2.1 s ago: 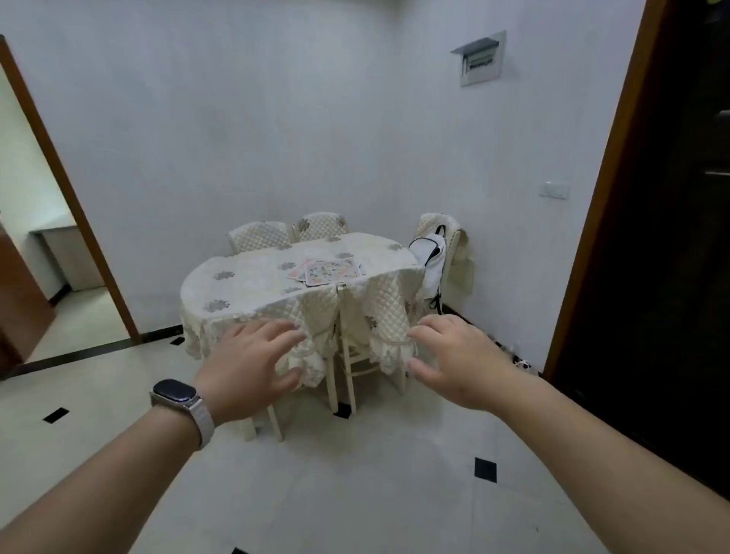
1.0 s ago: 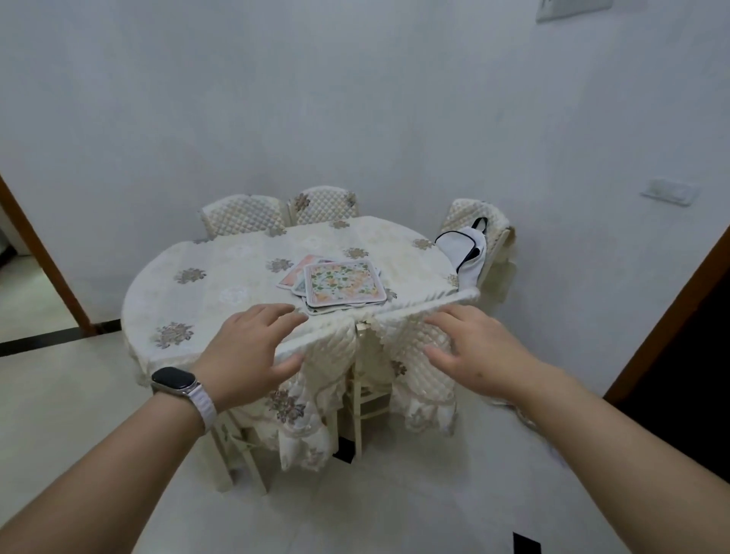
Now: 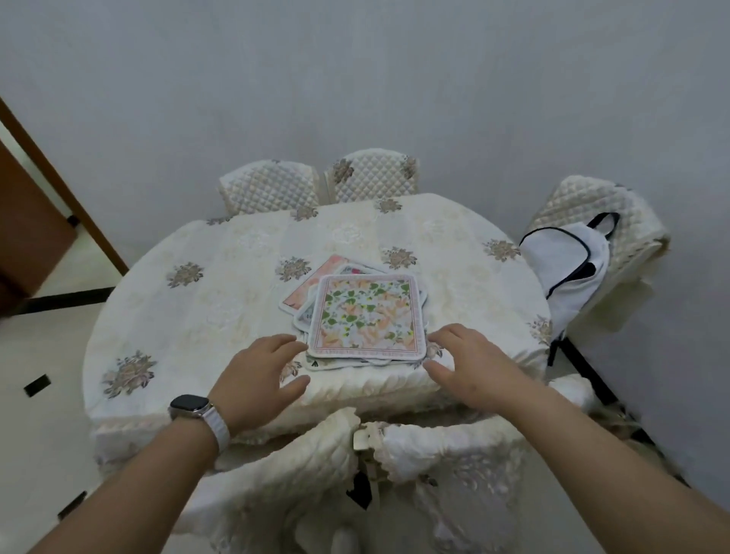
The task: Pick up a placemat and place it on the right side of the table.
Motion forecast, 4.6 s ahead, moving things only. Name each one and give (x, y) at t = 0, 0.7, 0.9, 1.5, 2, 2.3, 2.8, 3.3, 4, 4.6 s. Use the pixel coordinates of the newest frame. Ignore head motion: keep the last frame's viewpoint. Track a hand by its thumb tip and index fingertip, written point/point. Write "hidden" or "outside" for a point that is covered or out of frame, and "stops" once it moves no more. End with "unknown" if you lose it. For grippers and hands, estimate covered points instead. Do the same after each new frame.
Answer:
pink-bordered lily placemat: (366, 315) (362, 309) (365, 314) (367, 318) (368, 303) (372, 290) (440, 269) (600, 276) (644, 243) (570, 209)
left hand: (307, 375)/(304, 347) (318, 315)/(316, 306) (316, 316)/(310, 315) (321, 314)/(322, 315) (320, 302)/(320, 299) (317, 290)/(317, 284) (378, 271)/(378, 263) (546, 276)/(543, 269) (597, 244)/(598, 238) (536, 221)/(532, 219)
right hand: (425, 357)/(425, 331) (401, 324)/(410, 319) (405, 324)/(417, 319) (411, 317)/(411, 316) (414, 305)/(413, 300) (420, 292)/(420, 288) (504, 282)/(504, 273) (706, 298)/(716, 286) outside (627, 198)/(626, 186)

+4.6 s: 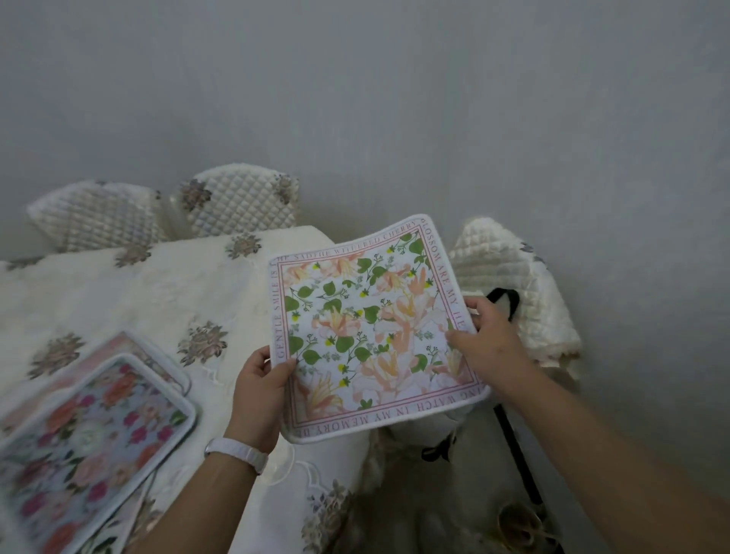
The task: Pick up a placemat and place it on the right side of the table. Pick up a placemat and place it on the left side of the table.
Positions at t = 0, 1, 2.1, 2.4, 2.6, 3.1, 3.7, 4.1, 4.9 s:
pink-bordered lily placemat: (371, 329) (284, 318) (307, 339) stops
left hand: (291, 361)/(291, 353) (262, 360)/(255, 354) (322, 384)/(321, 391) (325, 384)/(334, 392) (330, 384)/(339, 393) (333, 382)/(335, 394) (297, 363)/(277, 353) (214, 457)/(173, 457) unknown
right hand: (446, 330)/(452, 304) (332, 270)/(321, 261) (349, 294)/(340, 286) (349, 290)/(342, 286) (350, 291)/(342, 287) (357, 295)/(345, 289) (326, 282)/(314, 273) (265, 346)/(240, 334) outside

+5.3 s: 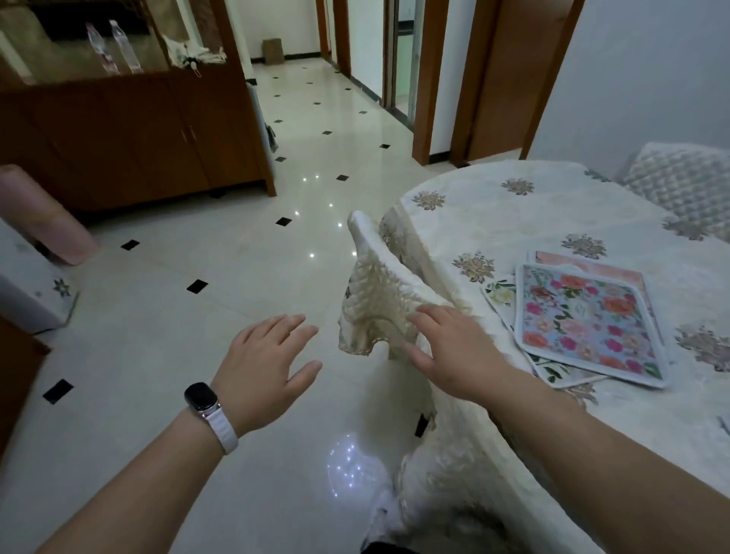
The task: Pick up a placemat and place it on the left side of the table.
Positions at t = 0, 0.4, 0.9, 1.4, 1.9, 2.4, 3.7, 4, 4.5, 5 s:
blue placemat with pink roses: (587, 320) (587, 320) (587, 320) (587, 320) (587, 320) (587, 320) (543, 255) (487, 210) (365, 156) (315, 127)
left hand: (315, 363)/(310, 336) (351, 251)/(354, 240) (396, 203)/(407, 201) (428, 207)/(443, 209) (481, 245)/(489, 248) (506, 273)/(510, 271) (493, 224)/(497, 218) (436, 199)/(444, 195) (326, 150)/(333, 143) (281, 128)/(283, 121)
right hand: (409, 344)/(410, 318) (415, 265)/(418, 254) (441, 220)/(452, 218) (455, 227)/(476, 231) (523, 288)/(544, 292) (557, 334)/(568, 345) (584, 289)/(593, 282) (529, 230)/(533, 219) (389, 161)/(395, 153) (340, 130)/(347, 123)

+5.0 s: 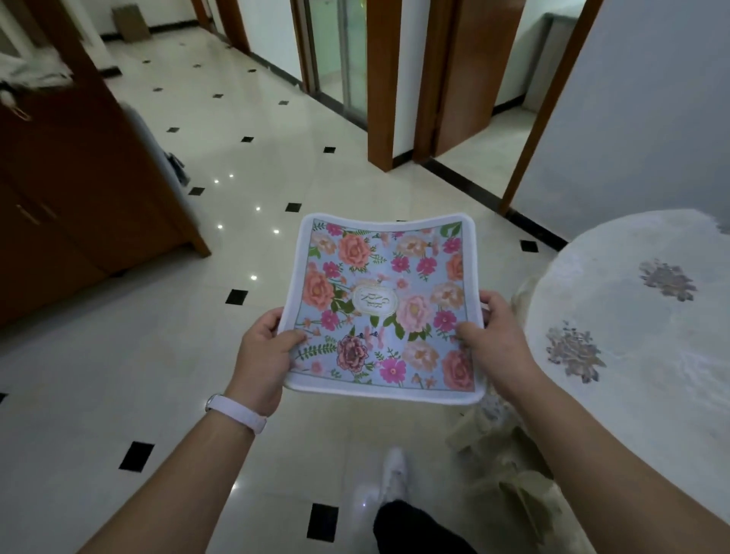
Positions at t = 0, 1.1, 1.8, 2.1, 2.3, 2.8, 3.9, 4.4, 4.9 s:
blue placemat with pink roses: (381, 306) (384, 111) (463, 86) (532, 80) (577, 81) (647, 90) outside outside outside
left hand: (305, 333)/(307, 316) (341, 126)/(343, 117) (423, 90)/(428, 87) (487, 82)/(491, 80) (531, 80)/(537, 77) (603, 90)/(612, 85) outside outside outside
right hand: (458, 320)/(465, 297) (424, 124)/(431, 110) (491, 104)/(502, 96) (561, 97)/(573, 90) (604, 102)/(619, 93) (668, 111)/(685, 104) outside outside outside

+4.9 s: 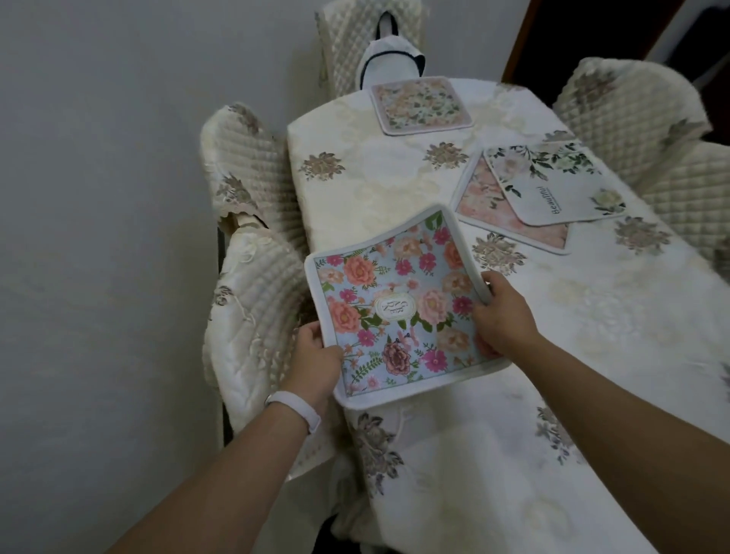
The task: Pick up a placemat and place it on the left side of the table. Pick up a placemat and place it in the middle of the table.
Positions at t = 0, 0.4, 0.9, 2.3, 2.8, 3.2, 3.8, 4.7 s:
blue placemat with pink roses: (403, 308) (412, 314) (406, 324) (399, 303) stops
left hand: (338, 347)/(331, 326) (353, 342)/(351, 324) (342, 354)/(336, 336) (370, 360)/(358, 329) (352, 372)/(355, 335) (338, 453)/(345, 401) outside outside
right hand: (474, 299)/(474, 279) (476, 305)/(475, 286) (472, 321)/(480, 306) (457, 336)/(459, 309) (465, 336)/(461, 305) (491, 444)/(492, 399) outside outside

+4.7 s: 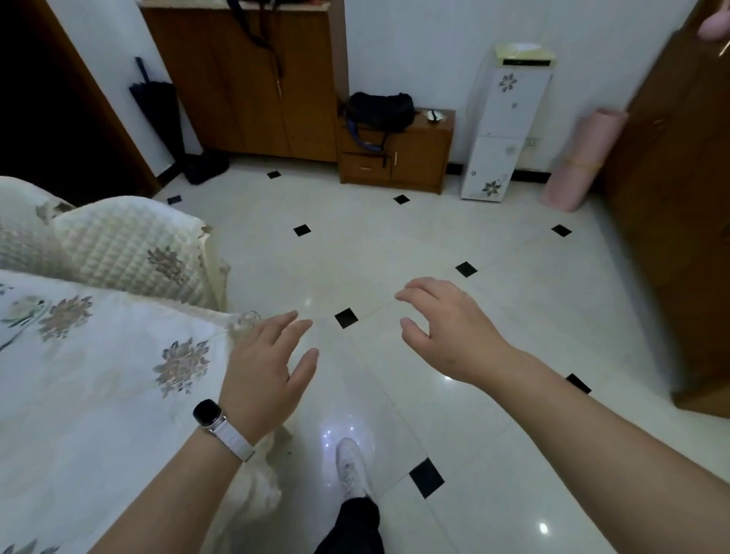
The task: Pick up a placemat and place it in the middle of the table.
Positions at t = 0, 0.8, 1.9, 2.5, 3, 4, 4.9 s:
white floral "Beautiful" placemat: (17, 314) (17, 314) (17, 314) (17, 314) (17, 314) (17, 314) outside
left hand: (310, 350)/(306, 326) (292, 168)/(288, 166) (215, 110)/(208, 113) (111, 115)/(100, 117) (47, 137)/(32, 145) outside (8, 309)/(17, 328)
right hand: (407, 320)/(401, 299) (350, 155)/(347, 149) (250, 96)/(244, 99) (143, 93)/(135, 95) (47, 109)/(34, 114) outside outside

